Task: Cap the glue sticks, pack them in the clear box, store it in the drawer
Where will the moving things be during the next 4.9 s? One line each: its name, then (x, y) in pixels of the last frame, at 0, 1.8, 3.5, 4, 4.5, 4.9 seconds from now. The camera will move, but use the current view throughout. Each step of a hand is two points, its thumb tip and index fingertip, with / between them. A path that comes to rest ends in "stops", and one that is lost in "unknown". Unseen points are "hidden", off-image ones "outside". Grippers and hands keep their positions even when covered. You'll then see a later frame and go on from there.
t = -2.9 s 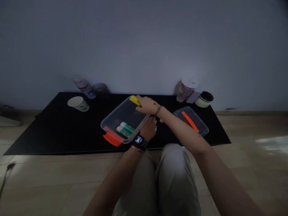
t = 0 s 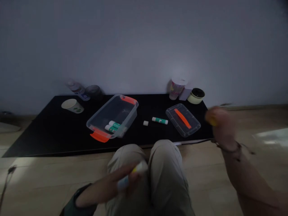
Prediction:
yellow glue stick: (136, 170) (144, 130) stops
yellow cap: (212, 121) hidden (163, 116) stops
green glue stick: (116, 125) (117, 127) (155, 146) (148, 128) (145, 119) (143, 120)
white cap: (111, 123) hidden (169, 138) (164, 111) (160, 112) (157, 113)
left hand: (135, 172)/(143, 165) (115, 124)/(118, 122) (159, 153)/(155, 154) unknown
right hand: (194, 113)/(188, 124) (160, 121)/(158, 120) (157, 137)/(162, 144) (162, 112)/(164, 110) (154, 112)/(155, 110) (162, 113)/(162, 114)

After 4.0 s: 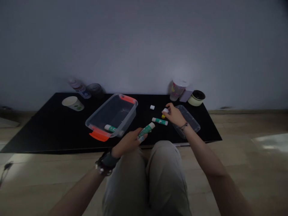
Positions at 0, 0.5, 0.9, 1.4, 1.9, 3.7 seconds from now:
green glue stick: (149, 128) (145, 119) (142, 120) stops
green glue stick: (112, 128) (112, 128) (112, 129) (112, 130) hidden (142, 146)
white cap: (166, 111) (161, 112) (158, 113) stops
white cap: (107, 127) (107, 127) hidden hidden hidden (221, 111)
right hand: (164, 112)/(165, 110) (155, 113)/(156, 110) (163, 114)/(163, 114) (158, 118)/(158, 118) (157, 119)/(157, 120) (207, 105)/(206, 109)

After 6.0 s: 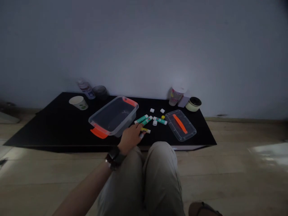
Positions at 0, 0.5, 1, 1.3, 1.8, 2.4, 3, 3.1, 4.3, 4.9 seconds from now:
green glue stick: (160, 121) (160, 121) (160, 121) hidden hidden hidden hidden hidden hidden (158, 115)
white cap: (155, 123) (155, 123) (155, 123) (155, 123) (155, 123) (155, 123) (155, 123) (155, 123) hidden (146, 115)
left hand: (143, 132)/(143, 128) (117, 165)/(119, 158) (124, 187)/(117, 192) (117, 100)/(122, 129) (131, 101)/(133, 113) (129, 102)/(131, 113) (145, 106)/(143, 115) (149, 114)/(146, 117) (148, 113)/(147, 116) (144, 109)/(147, 116)

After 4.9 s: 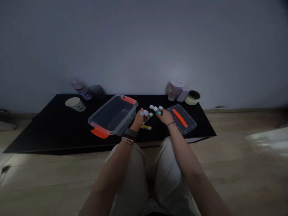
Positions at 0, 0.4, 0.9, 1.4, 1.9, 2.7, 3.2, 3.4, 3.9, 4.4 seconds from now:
green glue stick: (158, 111) (152, 114) (150, 116) (151, 116) (143, 119) (145, 119) (147, 117) (148, 118) (149, 114) (149, 119)
left hand: (143, 106)/(147, 113) (143, 106)/(146, 111) (142, 106)/(146, 110) (148, 108)/(146, 112) (139, 106)/(142, 109) (145, 106)/(148, 107) stops
right hand: (157, 115)/(159, 112) (150, 118)/(152, 115) (148, 120)/(151, 118) (149, 117)/(151, 116) (143, 122)/(145, 118) (144, 121)/(146, 118) (143, 117)/(145, 117) (141, 121)/(144, 122) (143, 115)/(145, 117) (139, 122)/(143, 122)

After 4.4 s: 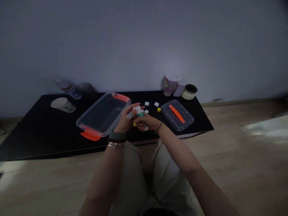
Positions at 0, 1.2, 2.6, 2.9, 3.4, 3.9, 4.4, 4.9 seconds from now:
yellow glue stick: (137, 125) (137, 125) (137, 125) (137, 125) (137, 125) (140, 126) (146, 107) (158, 107)
yellow cap: (159, 110) (159, 110) (159, 110) (159, 110) (159, 110) (159, 110) (155, 110) (152, 110)
green glue stick: (142, 118) (128, 111) hidden hidden (104, 127) stops
white cap: (138, 110) (121, 102) hidden hidden (100, 126) stops
left hand: (136, 109)/(140, 104) (123, 103)/(121, 98) (109, 123)/(105, 122) (120, 108)/(119, 106) (136, 112)/(138, 105) (136, 118)/(140, 110) (137, 112)/(139, 107) (141, 117)/(144, 111)
right hand: (132, 122)/(137, 120) (125, 124)/(127, 119) (127, 123)/(130, 123) (132, 119)/(134, 119) (139, 120)/(138, 118) (142, 127)/(143, 123) (147, 109)/(147, 109) (157, 110)/(161, 106)

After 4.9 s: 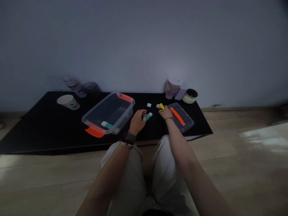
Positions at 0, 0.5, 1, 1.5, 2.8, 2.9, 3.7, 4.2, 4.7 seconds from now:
yellow glue stick: (162, 108) (157, 107) (155, 106) (156, 106) (153, 108) (153, 107) (153, 111) stops
yellow cap: (154, 112) (150, 112) (144, 112) stops
green glue stick: (148, 117) (148, 117) (150, 122) (152, 124) (158, 131) (159, 132) (161, 134) stops
left hand: (144, 118)/(147, 112) (146, 119)/(148, 112) (147, 113)/(147, 113) (144, 111)/(147, 112) (147, 110)/(147, 115) (147, 110)/(146, 115) (143, 111)/(143, 116) stops
right hand: (159, 112)/(162, 108) (151, 111)/(153, 112) (148, 104)/(149, 110) (150, 103)/(151, 109) (147, 105)/(148, 108) (147, 104)/(151, 106) (151, 107)/(152, 112) (152, 108)/(152, 113) unknown

